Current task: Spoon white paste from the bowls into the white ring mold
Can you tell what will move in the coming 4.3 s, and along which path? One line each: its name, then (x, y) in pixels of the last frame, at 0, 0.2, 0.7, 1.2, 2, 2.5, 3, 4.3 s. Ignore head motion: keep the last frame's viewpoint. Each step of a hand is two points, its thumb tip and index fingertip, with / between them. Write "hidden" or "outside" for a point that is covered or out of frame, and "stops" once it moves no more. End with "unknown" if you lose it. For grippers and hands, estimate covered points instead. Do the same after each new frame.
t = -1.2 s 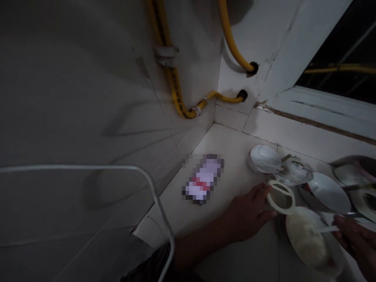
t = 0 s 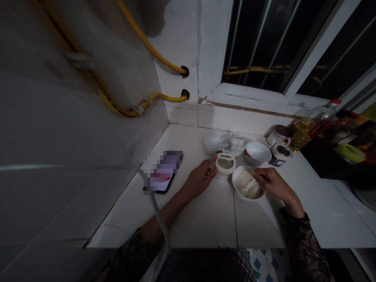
small white plastic spoon: (251, 183) (251, 182) (254, 174) (255, 171) (237, 163) (246, 180) (249, 181) (233, 165)
right hand: (250, 174)/(262, 183) (256, 168)/(266, 179) (257, 163)/(263, 174) (256, 161)/(264, 173) (249, 161)/(249, 168) (246, 170)/(250, 179) (254, 168)/(264, 177) (241, 160)/(244, 168)

